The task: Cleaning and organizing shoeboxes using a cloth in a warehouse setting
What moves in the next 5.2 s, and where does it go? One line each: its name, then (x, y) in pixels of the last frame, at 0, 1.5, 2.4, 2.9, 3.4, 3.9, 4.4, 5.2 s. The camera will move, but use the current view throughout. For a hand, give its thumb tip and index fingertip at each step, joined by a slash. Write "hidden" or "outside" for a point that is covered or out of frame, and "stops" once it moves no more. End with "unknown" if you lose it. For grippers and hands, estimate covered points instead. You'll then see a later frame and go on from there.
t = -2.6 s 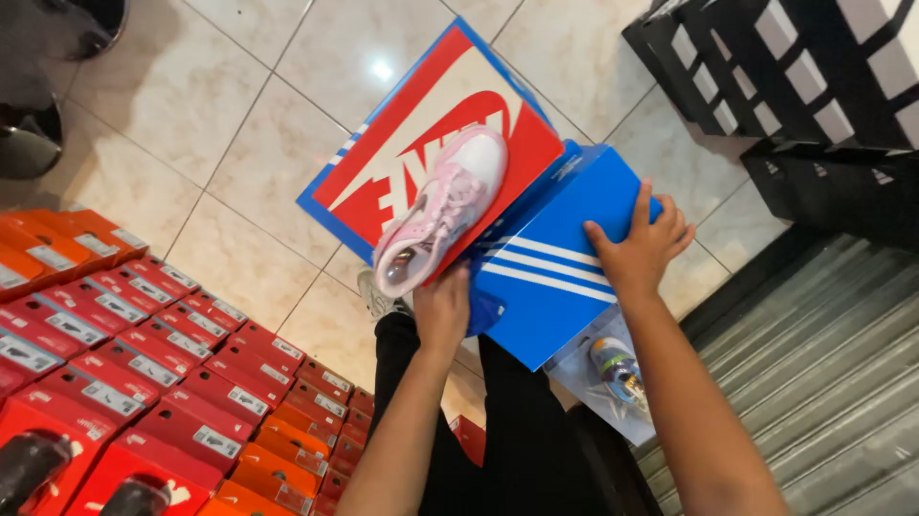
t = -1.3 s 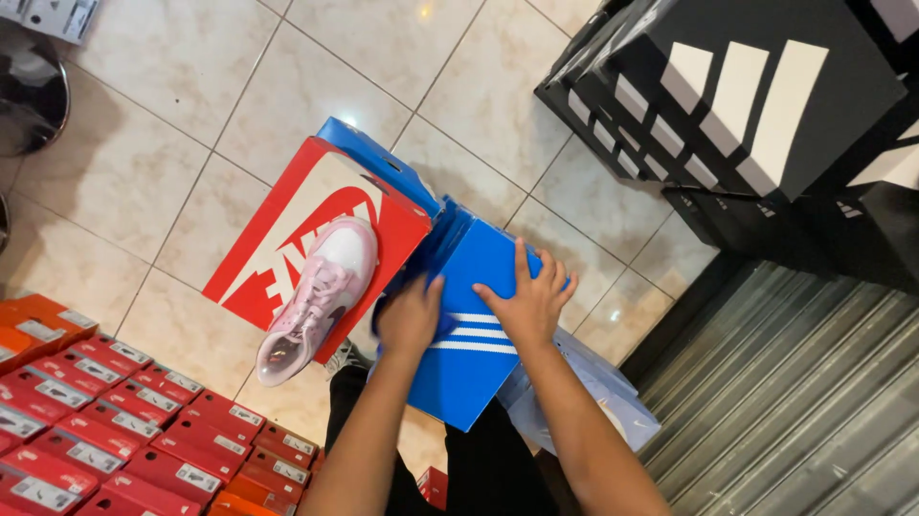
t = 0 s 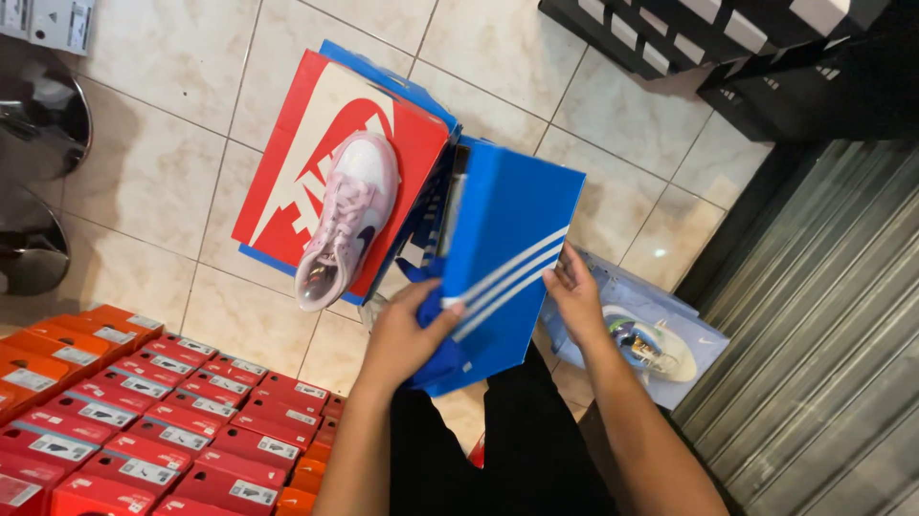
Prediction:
blue cleaning cloth: (435, 344) (658, 207) (658, 249) (643, 280) (403, 357) (444, 358) (424, 380) (424, 431)
blue Adidas shoebox: (495, 265) (578, 256) (573, 261) (576, 270) (512, 243) (483, 235) (505, 268) (583, 499)
left hand: (460, 314)/(445, 286) (701, 238)/(709, 210) (658, 316)/(657, 293) (619, 332)/(638, 319) (366, 342)/(397, 372) (430, 302)/(429, 311) (411, 332)/(406, 327) (468, 415)/(464, 344)
right hand: (540, 272)/(563, 240) (666, 372)/(693, 305) (673, 376)/(694, 310) (672, 384)/(696, 316) (500, 321)/(534, 260) (513, 197)/(543, 159) (564, 244)/(579, 199) outside

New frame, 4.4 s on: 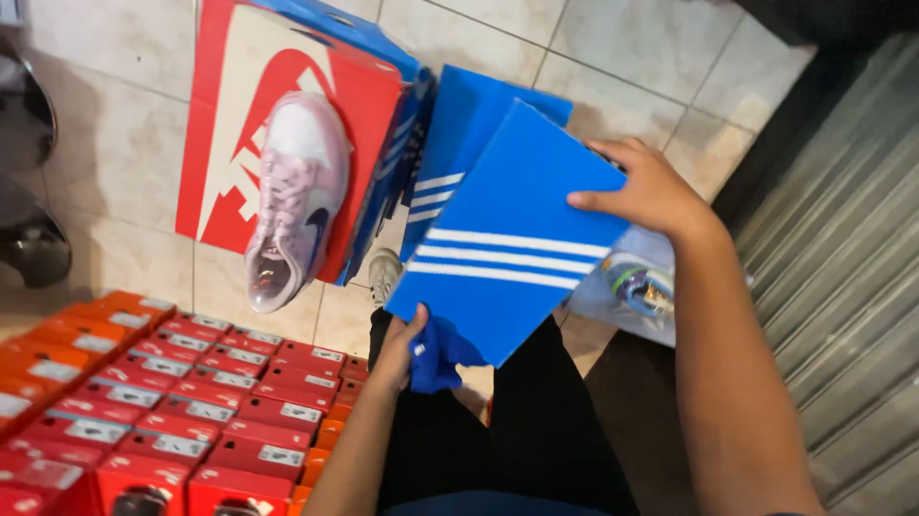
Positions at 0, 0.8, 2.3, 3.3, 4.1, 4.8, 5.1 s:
blue cleaning cloth: (438, 358) (441, 410) (642, 338) (610, 381) (521, 417) (492, 158) (489, 138)
blue Adidas shoebox: (510, 236) (519, 387) (655, 333) (552, 396) stops
blue Adidas shoebox: (467, 129) (467, 129) (467, 129) (467, 129) (467, 129) (503, 227) (500, 223)
left hand: (418, 311)/(416, 304) (485, 391)/(476, 318) (673, 353)/(671, 327) (638, 397)/(642, 360) unknown
right hand: (571, 205)/(587, 150) (603, 515)/(661, 495) (636, 366)/(627, 345) (588, 369)/(597, 362) (497, 446)/(515, 428) (458, 243)/(458, 198) (491, 205)/(474, 166)

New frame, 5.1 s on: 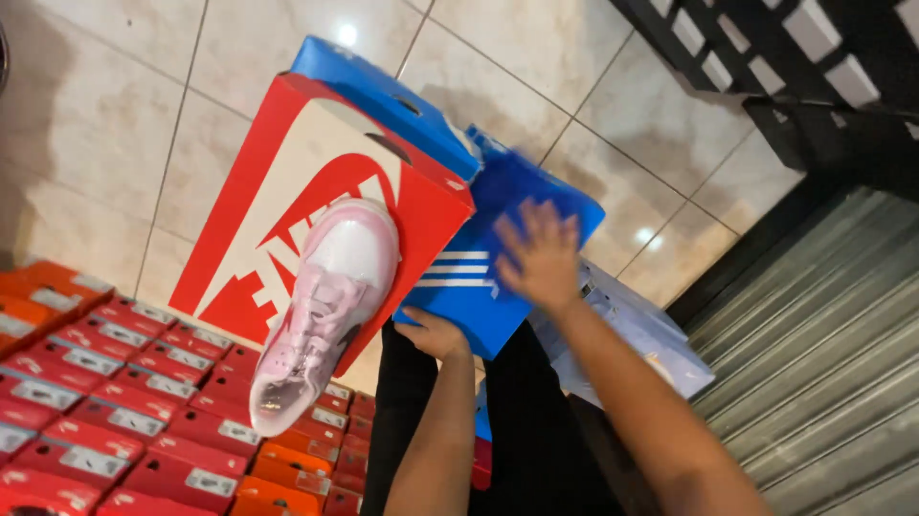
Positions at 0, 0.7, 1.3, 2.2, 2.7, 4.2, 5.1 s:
blue cleaning cloth: (514, 198) (501, 150) (493, 204) (482, 279) (501, 270) (618, 237) (415, 368)
blue Adidas shoebox: (495, 258) (535, 243) (550, 245) (537, 254) (527, 249) (516, 262) (518, 248)
left hand: (407, 307)/(396, 310) (415, 293)/(398, 293) (411, 291)/(402, 288) (411, 294)/(414, 286) (406, 290)/(414, 284) (406, 290)/(413, 290) (409, 380)/(413, 363)
right hand: (500, 257)/(494, 221) (440, 234)/(445, 201) (474, 225)/(478, 222) (483, 306)/(462, 283) (483, 310)/(482, 282) (596, 278)/(585, 280) (441, 368)/(436, 362)

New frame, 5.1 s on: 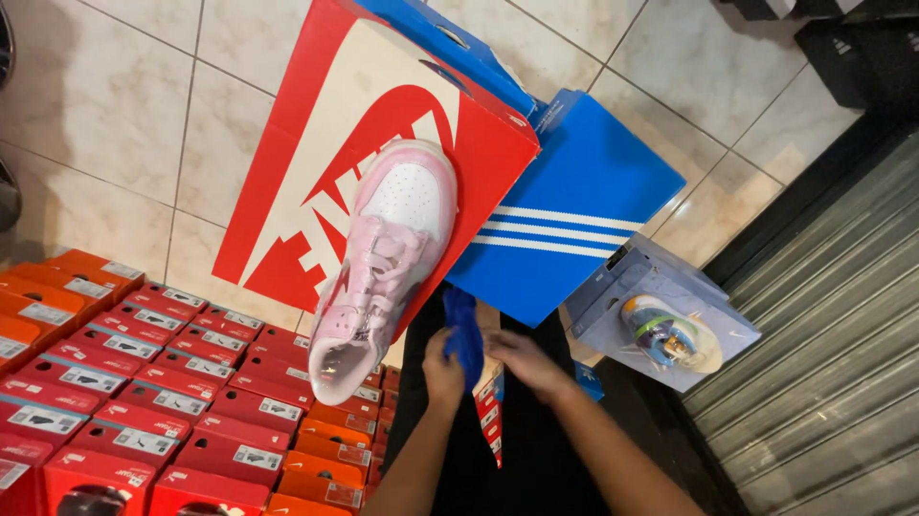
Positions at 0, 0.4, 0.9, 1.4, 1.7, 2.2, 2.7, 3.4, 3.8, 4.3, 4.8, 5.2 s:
blue cleaning cloth: (462, 337) (473, 307) (492, 312) (552, 268) (599, 182) (578, 61) (779, 196) (654, 294) (725, 252) (699, 254) (715, 244) (631, 213)
blue Adidas shoebox: (567, 208) (542, 210) (546, 202) (550, 190) (564, 181) (547, 195) (599, 174) (623, 250) (608, 238) (591, 239) (595, 239) (586, 239)
left hand: (457, 349)/(459, 331) (480, 299)/(475, 290) (491, 302)/(495, 294) (545, 283)/(540, 249) (533, 198)/(521, 166) (506, 183)/(483, 157) (560, 226)/(540, 193) (655, 323)/(642, 279) (706, 293)/(726, 248) (682, 297)/(696, 255) (706, 277)/(713, 236) (620, 257)/(624, 219)
right hand: (494, 334)/(486, 329) (566, 204)/(632, 126) (568, 191)/(629, 119) (603, 180)/(655, 122) (544, 238)/(564, 190) (579, 74)/(569, 59) (817, 198)/(809, 193) (709, 320)/(754, 292) (716, 305)/(732, 278) (720, 302)/(717, 277) (727, 294)/(720, 266) (717, 303)/(716, 275)

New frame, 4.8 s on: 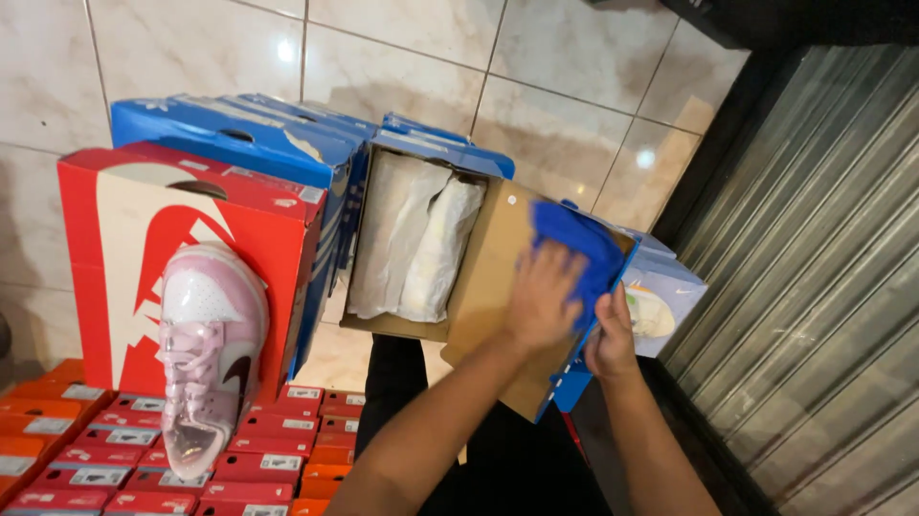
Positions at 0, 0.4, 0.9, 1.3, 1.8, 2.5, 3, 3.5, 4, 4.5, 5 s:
blue cleaning cloth: (580, 255) (511, 238) (458, 307) (384, 415) (410, 311) (450, 513) (465, 505) (535, 408) (579, 398) (554, 393) (584, 414)
blue Adidas shoebox: (481, 272) (480, 271) (470, 271) (431, 244) (457, 256) (537, 402) (512, 408) (558, 388) (597, 355) (598, 356) (503, 403)
left hand: (580, 288)/(575, 248) (514, 280)/(503, 246) (428, 352)/(441, 326) (369, 400)/(367, 400) (401, 264)/(378, 251) (457, 481)/(423, 361) (473, 489)/(478, 424) (554, 381)/(552, 370) (599, 386)/(580, 363) (572, 378)/(555, 365) (591, 405)/(569, 393)
right hand: (612, 294)/(608, 264) (611, 302)/(612, 271) (554, 317)/(568, 270) (455, 239)/(508, 219) (454, 250)/(505, 226) (588, 488)/(623, 399) outside (619, 475)/(619, 467) (642, 397)/(658, 396) (630, 378)/(656, 389) (577, 452)/(598, 421)

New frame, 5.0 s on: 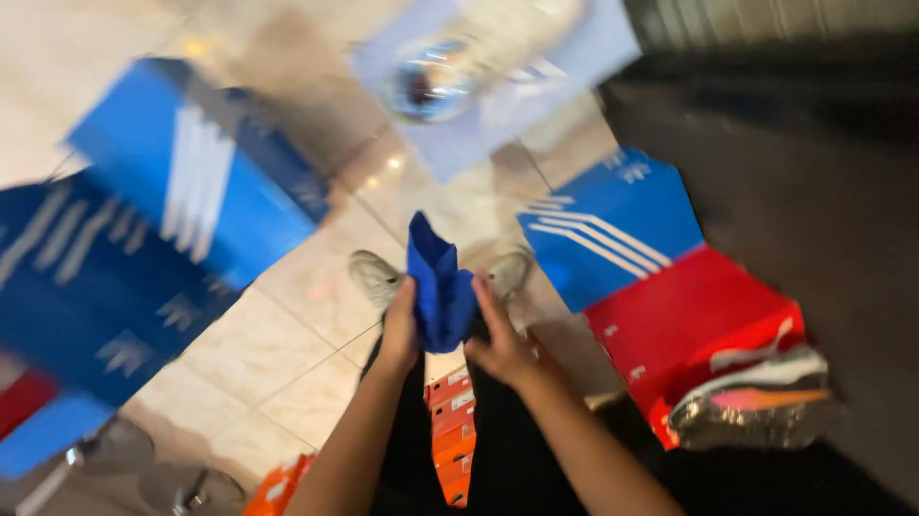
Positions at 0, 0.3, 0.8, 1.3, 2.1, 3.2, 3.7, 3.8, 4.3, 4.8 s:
blue cleaning cloth: (438, 287) (360, 342) (77, 244) (148, 226) (69, 188) (103, 199) (91, 140) (101, 182) (82, 144) (142, 164)
left hand: (414, 272)/(426, 275) (301, 352)/(349, 343) (241, 325)/(267, 330) (240, 309)/(260, 314) (239, 312)/(264, 318) (244, 313)/(271, 309) (240, 304)/(265, 307) (240, 305)/(263, 305) (204, 315)/(233, 306) (198, 325)/(239, 311)
right hand: (459, 338)/(474, 277) (357, 363)/(361, 324) (148, 331)/(113, 288) (204, 274)/(157, 259) (131, 256)/(87, 234) (119, 260)/(117, 211) (176, 223)/(115, 202) (168, 235)/(105, 214) (156, 220)/(110, 199) (201, 237)/(140, 214)

